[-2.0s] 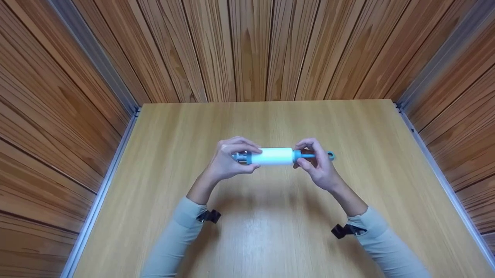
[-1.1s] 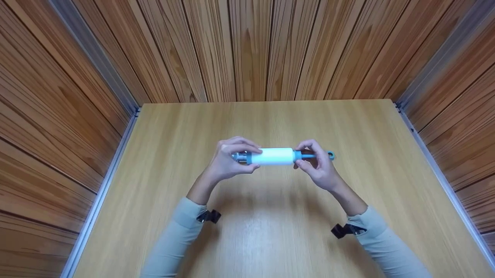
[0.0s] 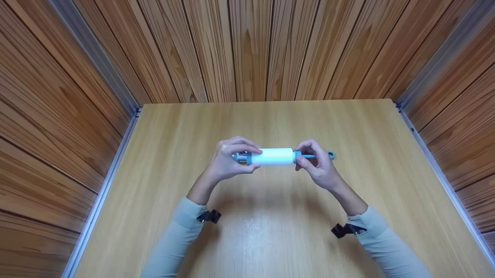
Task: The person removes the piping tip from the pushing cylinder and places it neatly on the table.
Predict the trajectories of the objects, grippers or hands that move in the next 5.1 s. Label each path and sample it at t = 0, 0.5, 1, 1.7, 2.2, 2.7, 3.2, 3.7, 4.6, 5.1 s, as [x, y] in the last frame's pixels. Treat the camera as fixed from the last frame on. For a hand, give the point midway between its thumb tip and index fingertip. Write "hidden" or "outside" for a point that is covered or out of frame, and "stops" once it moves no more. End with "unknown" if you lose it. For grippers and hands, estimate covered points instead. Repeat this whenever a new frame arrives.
white piping cylinder with blue collar: [267, 157] [267, 157] [266, 156] [266, 157] [266, 157] [262, 156] [259, 158] [256, 163] [250, 170] [247, 174]
left hand: [264, 159] [264, 159] [264, 159] [264, 159] [263, 159] [260, 159] [257, 161] [254, 167] [248, 172] [246, 176]

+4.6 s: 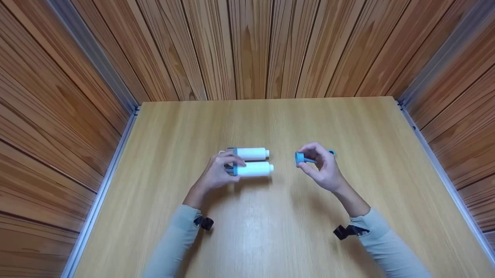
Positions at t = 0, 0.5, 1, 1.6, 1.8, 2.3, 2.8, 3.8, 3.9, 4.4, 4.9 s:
white piping cylinder with blue collar: [250, 169] [246, 173] [247, 173] [248, 174] [249, 175] [248, 175] [249, 176] [253, 183] stops
blue screw ring: [299, 158] [298, 159] [299, 159] [299, 159] [299, 159] [299, 160] [300, 160] [294, 165] [293, 165] [287, 163] [283, 162]
thin blue piping tip: [309, 161] [307, 161] [308, 162] [308, 162] [308, 161] [308, 162] [309, 163] [303, 168] [302, 168] [296, 166] [292, 166]
left hand: [248, 172] [246, 175] [247, 175] [248, 175] [247, 175] [247, 174] [246, 171] [258, 160] [261, 160] [272, 161] [279, 162]
right hand: [303, 159] [302, 160] [302, 160] [302, 160] [302, 160] [302, 160] [303, 161] [298, 167] [297, 167] [291, 165] [288, 164]

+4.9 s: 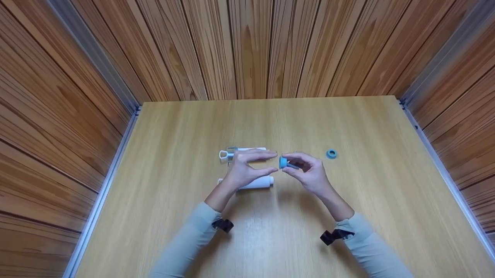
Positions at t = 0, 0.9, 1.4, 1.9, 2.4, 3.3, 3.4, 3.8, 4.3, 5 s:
blue screw ring: [283, 162] [280, 162] [275, 160] [277, 162] [279, 163] [281, 163] [282, 163] [284, 162] [285, 162] [302, 160]
thin blue piping tip: [292, 166] [289, 166] [284, 163] [283, 162] [281, 163] [279, 163] [278, 164] [277, 164] [277, 165] [283, 163]
right hand: [288, 164] [286, 163] [290, 165] [289, 165] [288, 165] [287, 165] [287, 165] [289, 164] [291, 164] [309, 163]

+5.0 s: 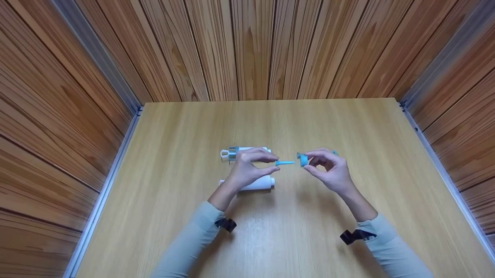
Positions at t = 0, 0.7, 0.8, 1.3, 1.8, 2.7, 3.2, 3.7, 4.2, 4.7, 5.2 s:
blue screw ring: [303, 161] [325, 159] [328, 159] [334, 165] [337, 170] [337, 176] stops
thin blue piping tip: [285, 163] [300, 161] [302, 161] [306, 162] [309, 170] [309, 181] stops
left hand: [282, 164] [298, 162] [299, 161] [304, 163] [307, 170] [309, 181] [307, 181] [308, 181] [310, 179] [308, 170] [304, 161]
right hand: [310, 163] [332, 161] [334, 162] [340, 167] [342, 171] [342, 177] [342, 179] [341, 178] [341, 178] [344, 173] [344, 164]

